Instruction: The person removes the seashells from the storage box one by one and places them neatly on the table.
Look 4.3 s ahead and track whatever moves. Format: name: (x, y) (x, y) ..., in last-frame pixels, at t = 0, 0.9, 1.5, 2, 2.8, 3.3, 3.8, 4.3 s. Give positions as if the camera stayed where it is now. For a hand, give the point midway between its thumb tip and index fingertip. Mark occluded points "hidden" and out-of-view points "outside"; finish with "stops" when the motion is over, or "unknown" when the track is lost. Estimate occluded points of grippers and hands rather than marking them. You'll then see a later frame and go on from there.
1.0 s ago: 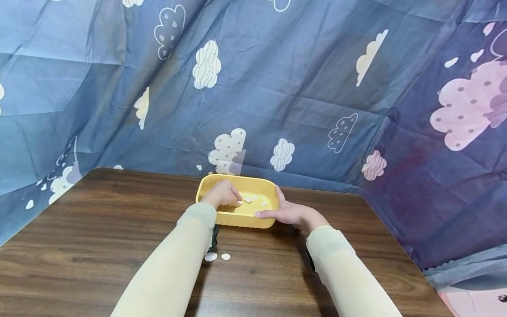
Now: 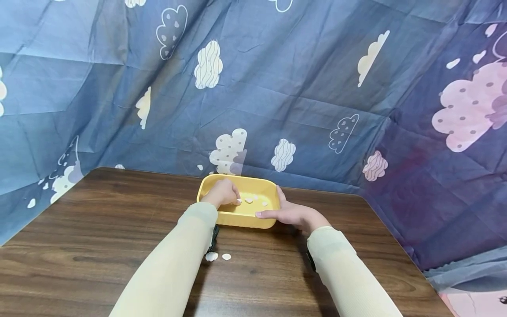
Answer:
small white seashell: (239, 201) (239, 185) (242, 233) (241, 252) (241, 256) stops
left hand: (247, 203) (248, 189) (249, 236) (250, 255) (250, 260) (251, 260) (255, 253) (256, 194)

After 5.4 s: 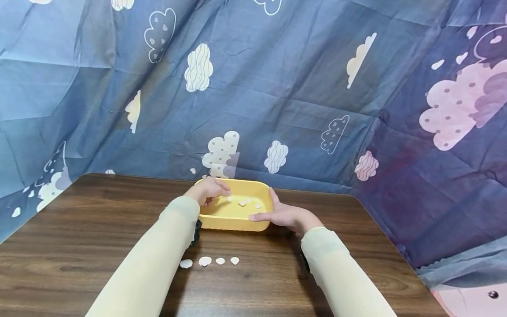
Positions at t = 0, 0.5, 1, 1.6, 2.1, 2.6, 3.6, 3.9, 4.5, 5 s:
small white seashell: (229, 199) (229, 199) (229, 202) (231, 202) (233, 205) (234, 205) (231, 213) stops
left hand: (238, 192) (236, 198) (236, 202) (237, 202) (239, 205) (242, 204) (238, 215) stops

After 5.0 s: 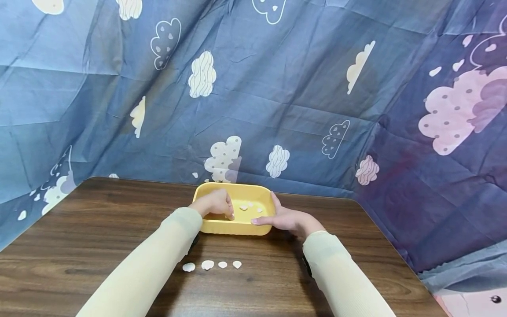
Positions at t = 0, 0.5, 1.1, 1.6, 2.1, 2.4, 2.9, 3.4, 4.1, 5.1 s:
small white seashell: (232, 215) (241, 203) (251, 227) (253, 262) stops
left hand: (239, 217) (247, 206) (260, 230) (261, 264) (261, 269) (261, 269) (263, 265) (264, 254) (261, 196) (253, 209)

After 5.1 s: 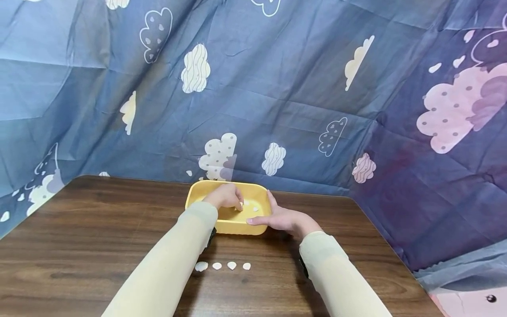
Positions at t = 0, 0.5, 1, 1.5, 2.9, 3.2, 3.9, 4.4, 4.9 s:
larger white seashell: (241, 207) (236, 206) (235, 202) (234, 198) (180, 286) (180, 288) stops
left hand: (249, 208) (242, 207) (236, 206) (240, 202) (193, 291) (191, 293) stops

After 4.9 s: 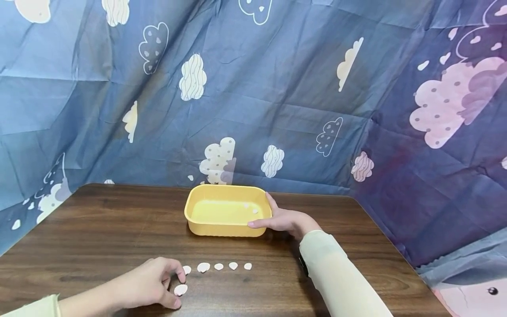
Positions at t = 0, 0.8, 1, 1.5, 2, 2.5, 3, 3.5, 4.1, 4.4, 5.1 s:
left hand: (191, 293) (250, 210) (257, 214) (264, 204) (265, 217) (257, 198) (250, 203) (256, 208) (252, 208) (251, 208) (248, 210)

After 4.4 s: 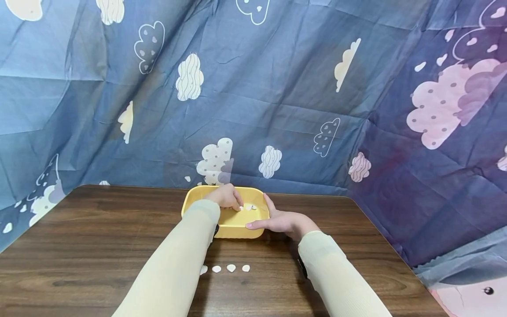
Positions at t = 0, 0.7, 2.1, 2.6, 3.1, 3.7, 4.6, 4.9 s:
small white seashell: (241, 208) (239, 209) (203, 219) (198, 261) hidden hidden hidden hidden
left hand: (249, 209) (246, 211) (216, 227) (210, 264) (211, 288) (210, 289) (211, 293) (210, 297)

